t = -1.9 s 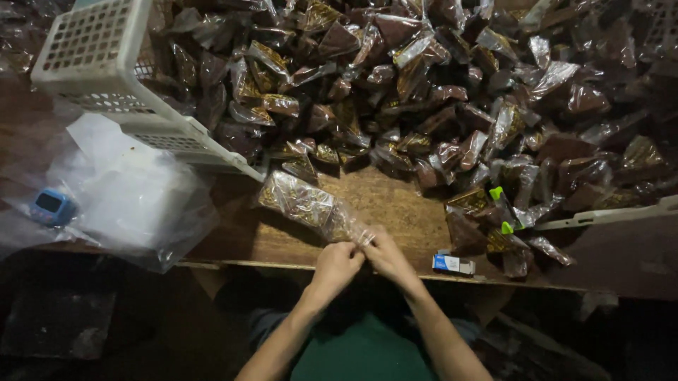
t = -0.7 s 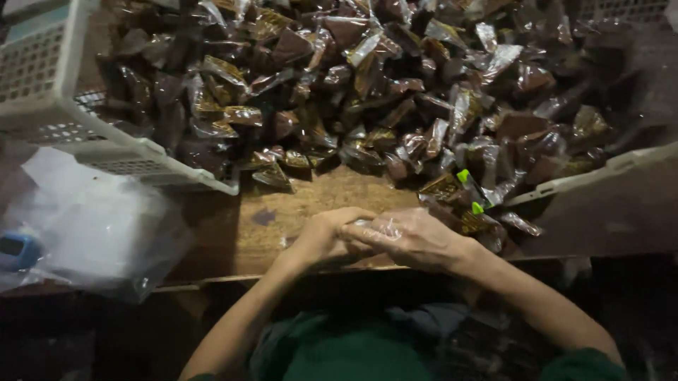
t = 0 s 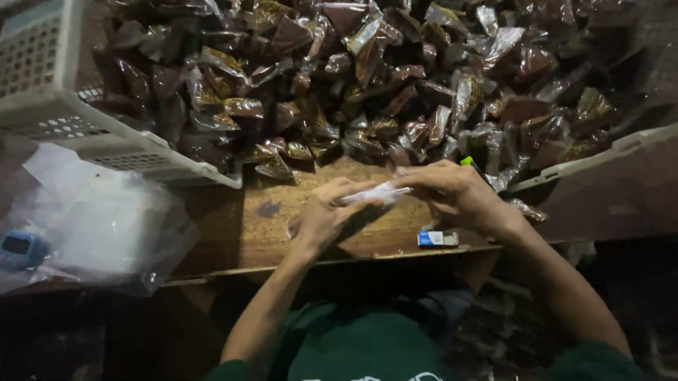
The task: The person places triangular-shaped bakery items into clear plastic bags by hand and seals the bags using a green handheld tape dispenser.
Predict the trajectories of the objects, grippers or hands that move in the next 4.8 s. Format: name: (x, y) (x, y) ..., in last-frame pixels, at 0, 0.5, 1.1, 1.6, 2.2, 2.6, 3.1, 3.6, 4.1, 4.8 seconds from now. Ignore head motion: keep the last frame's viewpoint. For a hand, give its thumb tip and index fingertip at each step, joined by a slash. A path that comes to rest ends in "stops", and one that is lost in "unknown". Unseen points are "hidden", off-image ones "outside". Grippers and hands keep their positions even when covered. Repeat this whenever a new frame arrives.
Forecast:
clear bag filled with triangular cakes: (362, 207) (372, 204) (376, 189) (369, 203) (369, 191) (372, 188) (372, 182) (378, 174) (375, 169) (371, 169)
green and black handheld stapler: (469, 165) (469, 165) (469, 165) (469, 165) (469, 165) (469, 165) (474, 171) (456, 159) (432, 182) (433, 187)
left hand: (370, 203)/(373, 184) (385, 183)/(387, 158) (375, 237)/(372, 241) (362, 247)/(365, 252) (358, 235)/(358, 243) (360, 232)/(347, 207) (360, 213)/(357, 211) (394, 207)/(386, 202) (400, 201)/(394, 198) (400, 201)/(394, 196)
right hand: (412, 192)/(397, 185) (379, 162)/(396, 153) (372, 225)/(391, 199) (370, 258)/(371, 233) (371, 232)/(366, 222) (373, 234)/(369, 225) (471, 180)/(489, 156) (409, 157)/(424, 154) (442, 155)/(427, 179) (445, 154)/(427, 176)

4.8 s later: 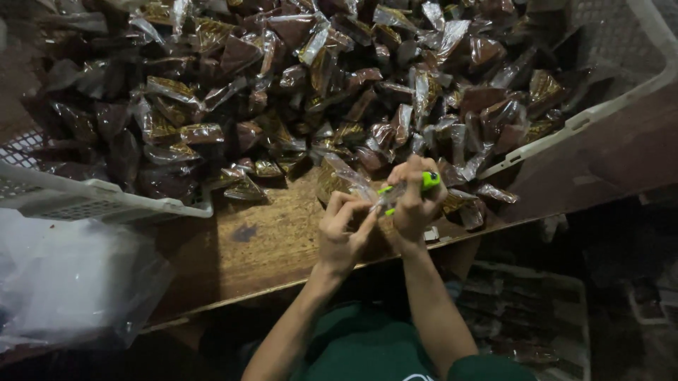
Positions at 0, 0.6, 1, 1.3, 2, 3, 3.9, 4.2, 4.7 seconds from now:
clear bag filled with triangular cakes: (344, 180) (339, 176) (339, 174) (341, 175) (286, 176) hidden hidden hidden hidden
green and black handheld stapler: (407, 190) (395, 188) (392, 184) (402, 180) (375, 208) (382, 192) stops
left hand: (378, 208)/(371, 204) (371, 205)/(366, 199) (366, 200)/(359, 197) (377, 199)/(371, 195) (304, 186)/(262, 165) (303, 189)/(284, 168) (283, 122)/(267, 103) (295, 138)/(288, 111) (291, 171)/(282, 156)
right hand: (414, 156)/(400, 180) (397, 156)/(387, 185) (386, 151)/(379, 175) (403, 140)/(385, 179) (362, 209)/(368, 189) (653, 218)/(638, 192) (322, 143)/(319, 112) (350, 153)/(335, 129) (319, 197)/(319, 179)

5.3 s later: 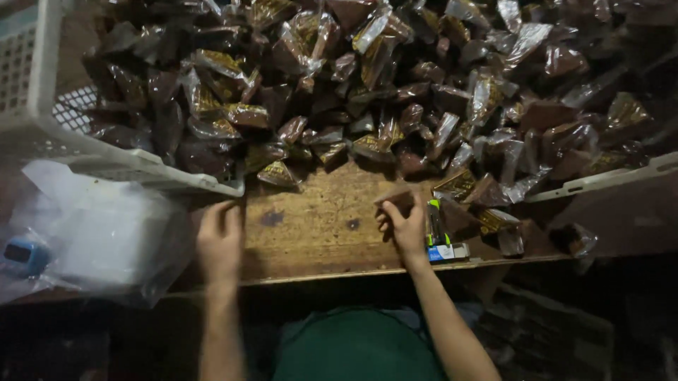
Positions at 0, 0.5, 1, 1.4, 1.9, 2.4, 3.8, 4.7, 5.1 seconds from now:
empty clear plastic bag: hidden hidden (341, 222) (350, 222) (373, 227) (302, 175) (332, 180) (321, 187) (321, 187)
wrapped triangular brown cake: (398, 201) (447, 168) (438, 178) (438, 178) (438, 178) (438, 178) (438, 178) (438, 178) hidden
wrapped triangular cake with gold label: hidden hidden hidden hidden hidden hidden hidden (339, 192) (325, 174)
left hand: (234, 208)/(224, 202) (110, 239)/(110, 240) (325, 207)/(300, 180) (359, 218)/(350, 195) (364, 224)/(354, 220) (259, 110)/(263, 107) (304, 154)/(273, 140) (342, 198)/(336, 165) (337, 218)/(339, 210)
right hand: (382, 204)/(393, 198) (395, 207)/(416, 189) (361, 212)/(358, 212) (369, 208)/(371, 212) (364, 233)/(402, 163) (332, 218)/(346, 166) (375, 181)/(371, 173) (349, 180)/(351, 185) (403, 185)/(406, 169)

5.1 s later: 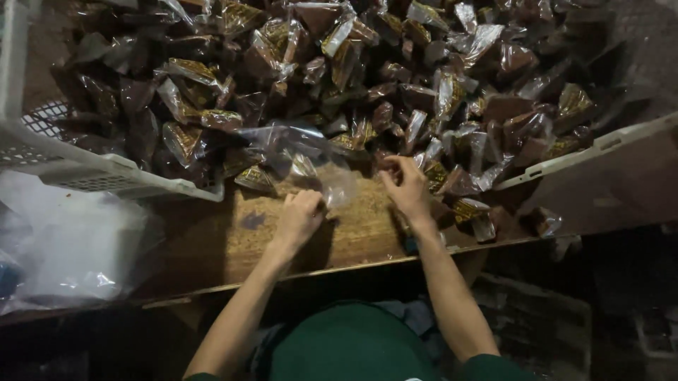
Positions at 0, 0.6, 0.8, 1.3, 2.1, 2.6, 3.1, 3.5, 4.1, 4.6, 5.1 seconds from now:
wrapped triangular cake with gold label: (353, 135) (353, 135) (365, 134) (368, 195) (361, 212) (355, 217) (348, 212) (346, 209) (353, 208) (349, 199) (354, 199)
wrapped triangular cake with gold label: (434, 176) (424, 185) (400, 219) (401, 196) (387, 187) stops
left hand: (320, 216)/(321, 208) (371, 174)/(371, 144) (365, 142)/(368, 121) (357, 216)/(365, 205) (351, 208)/(348, 198) (349, 204)/(349, 200) (353, 199)/(349, 189) (346, 199)/(340, 204) (347, 213)/(343, 201) (349, 209)/(344, 211) (353, 212)/(345, 192)
right hand: (380, 179)/(382, 163) (415, 200)/(424, 180) (389, 230)/(394, 210) (391, 203)/(399, 178) (378, 201)/(385, 212) (381, 212)/(373, 192) (358, 190)/(371, 178) (349, 216)/(347, 200) (349, 213)/(351, 213) (349, 219)/(354, 201) (355, 208)/(355, 207)

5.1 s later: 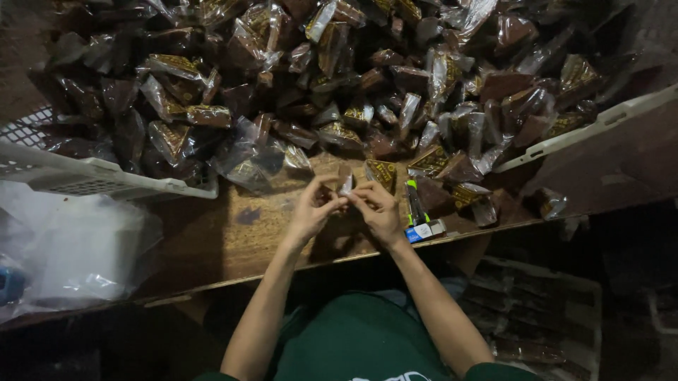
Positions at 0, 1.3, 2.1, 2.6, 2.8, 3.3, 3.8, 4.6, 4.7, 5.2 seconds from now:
green and black handheld stapler: (415, 202) (413, 198) (384, 197) (398, 188) (424, 176) (435, 184) stops
wrapped triangular cake with gold label: (344, 188) (336, 197) (356, 206) (359, 206) (356, 206) (379, 193) (371, 183) (331, 202) (329, 204) (330, 197)
wrapped triangular cake with gold label: (381, 174) (381, 174) (381, 174) (381, 174) (381, 174) (404, 197) (408, 192) (383, 192) (381, 192) (386, 179)
left hand: (347, 200)/(339, 181) (346, 203)/(342, 198) (367, 205)/(361, 203) (365, 203)/(363, 200) (359, 198)/(356, 195) (386, 179)/(386, 168) (376, 178)/(378, 173) (335, 218)/(330, 197) (339, 212)/(328, 199) (347, 200)/(336, 207)
right hand: (350, 196)/(349, 195) (405, 208)/(418, 191) (380, 164)/(375, 183) (397, 158)/(394, 176) (407, 174)/(417, 164) (388, 205)/(397, 183) (394, 194)/(404, 183) (386, 211)/(393, 184) (387, 209)/(388, 182) (386, 199)/(378, 174)

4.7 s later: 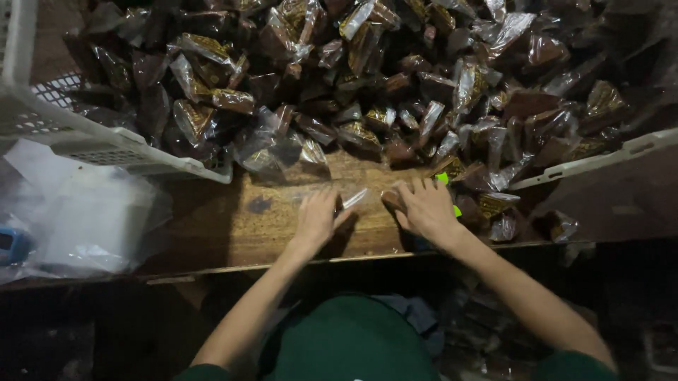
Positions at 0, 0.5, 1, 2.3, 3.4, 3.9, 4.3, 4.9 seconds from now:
wrapped triangular cake with gold label: (339, 204) (341, 198) (342, 199) (342, 211) (327, 207) (331, 193) (331, 213) (328, 218)
wrapped triangular cake with gold label: (394, 197) (401, 185) (408, 186) (368, 253) (352, 206) (361, 200) (360, 233) (353, 220)
left hand: (348, 213)/(338, 199) (358, 201)/(345, 208) (354, 214)/(352, 209) (337, 234)/(348, 208) (345, 221)/(340, 207) (346, 214)/(336, 207) (331, 216)/(328, 207) (333, 210)/(326, 199)
right hand: (396, 215)/(400, 188) (396, 205)/(391, 180) (400, 204)/(393, 178) (363, 253)/(351, 231) (354, 208)/(353, 190) (365, 195)/(364, 190) (360, 235)/(358, 230) (358, 225)/(346, 209)

